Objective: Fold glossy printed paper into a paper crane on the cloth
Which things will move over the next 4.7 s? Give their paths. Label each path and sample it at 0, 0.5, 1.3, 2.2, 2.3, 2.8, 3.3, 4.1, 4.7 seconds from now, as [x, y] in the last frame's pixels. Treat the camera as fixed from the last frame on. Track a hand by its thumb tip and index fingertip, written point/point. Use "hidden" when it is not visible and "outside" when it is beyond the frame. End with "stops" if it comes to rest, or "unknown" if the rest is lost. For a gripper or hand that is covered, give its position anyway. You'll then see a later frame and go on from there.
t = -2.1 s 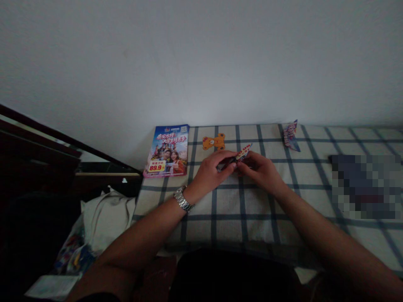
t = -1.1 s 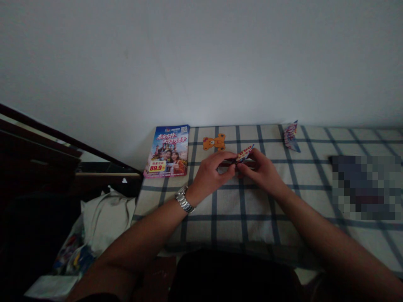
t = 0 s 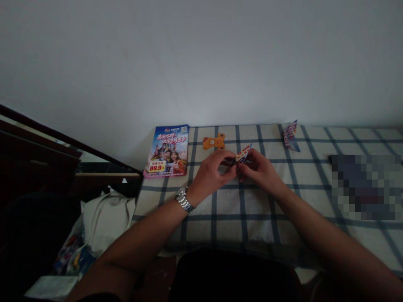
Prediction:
folded glossy paper with yellow and red price print: [240, 156] [238, 156] [240, 157] [238, 157] [238, 157] [240, 157] [239, 157] [237, 159] [235, 163]
right hand: [237, 166]/[240, 161] [238, 163]/[244, 165] [239, 165]/[244, 165] [238, 170]/[235, 168] [238, 170]/[235, 168] [239, 170]/[237, 167] [239, 169]/[236, 166] [237, 173]/[235, 172] [237, 173]/[235, 171]

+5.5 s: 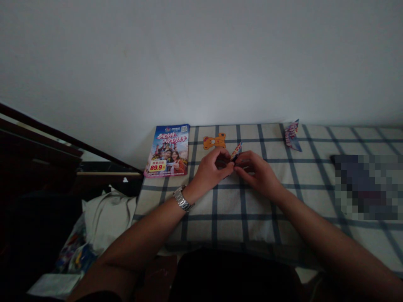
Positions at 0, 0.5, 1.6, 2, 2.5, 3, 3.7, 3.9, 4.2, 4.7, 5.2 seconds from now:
left hand: [233, 164]/[230, 160] [234, 167]/[233, 161] [235, 168]/[233, 161] [234, 168]/[233, 160] [235, 166]/[232, 160] [236, 166]/[231, 161] [234, 172]/[229, 170] stops
right hand: [236, 170]/[237, 165] [238, 165]/[241, 156] [237, 165]/[240, 161] [237, 165]/[240, 161] [236, 168]/[238, 158] [236, 168]/[236, 156] stops

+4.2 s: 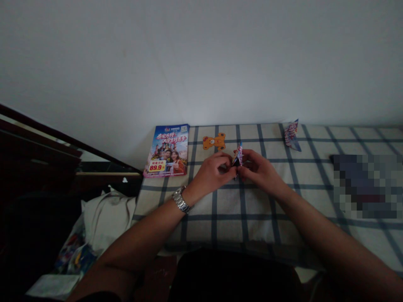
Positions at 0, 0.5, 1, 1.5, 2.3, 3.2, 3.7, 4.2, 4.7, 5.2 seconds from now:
left hand: [235, 170]/[229, 174] [231, 170]/[227, 174] [231, 168]/[227, 173] [235, 167]/[231, 171] [233, 166]/[230, 173] [235, 163]/[231, 169] [234, 163]/[230, 168] [231, 164]/[231, 147] [230, 166]/[235, 155] [230, 169]/[235, 157]
right hand: [237, 169]/[236, 156] [236, 170]/[235, 156] [237, 169]/[236, 155] [240, 165]/[243, 168] [239, 167]/[245, 175] [236, 168]/[243, 178] [237, 168]/[243, 176] [239, 164]/[242, 159] [237, 170]/[240, 158] [238, 171]/[238, 159]

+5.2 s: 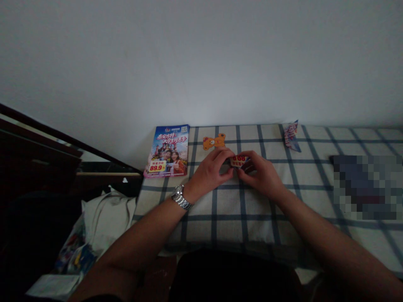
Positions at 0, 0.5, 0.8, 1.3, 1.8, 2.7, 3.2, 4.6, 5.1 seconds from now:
left hand: [230, 169]/[235, 158] [230, 168]/[235, 157] [230, 166]/[235, 157] [231, 166]/[234, 158] [226, 157]/[227, 155] [229, 162]/[230, 162] [229, 161]/[233, 159] [227, 161]/[229, 159] [227, 160]/[229, 159]
right hand: [238, 171]/[238, 159] [239, 171]/[239, 158] [236, 176]/[236, 158] [241, 168]/[240, 165] [245, 163]/[242, 161] [247, 164]/[243, 161] [247, 164]/[242, 162] [281, 140]/[289, 132] [284, 141]/[288, 133]

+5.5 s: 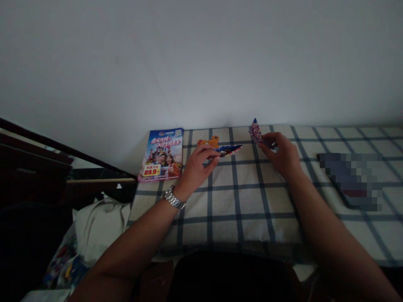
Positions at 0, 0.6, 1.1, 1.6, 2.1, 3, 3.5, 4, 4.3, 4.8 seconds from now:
folded glossy paper with yellow and red price print: [227, 150] [224, 146] [225, 147] [226, 151] [235, 155] [235, 161] [232, 154] stops
folded glossy paper with pink and purple print: [256, 133] [234, 154] [232, 156] [229, 158] [225, 151] [226, 154] [229, 158] stops
left hand: [218, 158]/[220, 157] [214, 154]/[215, 151] [215, 156]/[216, 152] [221, 160]/[222, 157] [236, 178]/[235, 163] [221, 161]/[225, 156] [220, 159]/[222, 155] stops
right hand: [262, 145]/[263, 139] [245, 161]/[239, 159] [243, 161]/[237, 156] [237, 167]/[231, 158] [241, 162]/[238, 160] [245, 162]/[237, 165] [241, 166]/[240, 158] [243, 163]/[241, 156] [244, 163]/[243, 156] [245, 161]/[248, 155]

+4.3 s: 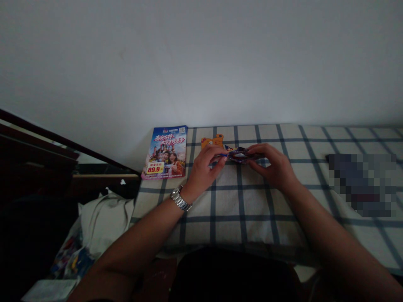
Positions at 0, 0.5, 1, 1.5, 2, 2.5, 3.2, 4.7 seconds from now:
folded glossy paper with yellow and red price print: [239, 153] [240, 153] [240, 153] [240, 148] [246, 143] [244, 146] [241, 146] [234, 156]
left hand: [226, 159]/[228, 155] [226, 159]/[226, 155] [226, 159]/[226, 154] [220, 154]/[222, 147] [228, 161]/[231, 146] [229, 161]/[231, 147] [224, 156]/[224, 150] [216, 157]/[216, 156]
right hand: [249, 162]/[249, 155] [250, 161]/[254, 155] [252, 159]/[254, 159] [254, 157]/[254, 155] [258, 151]/[260, 149] [254, 153]/[256, 152] [255, 155]/[256, 152] [251, 161]/[249, 161]

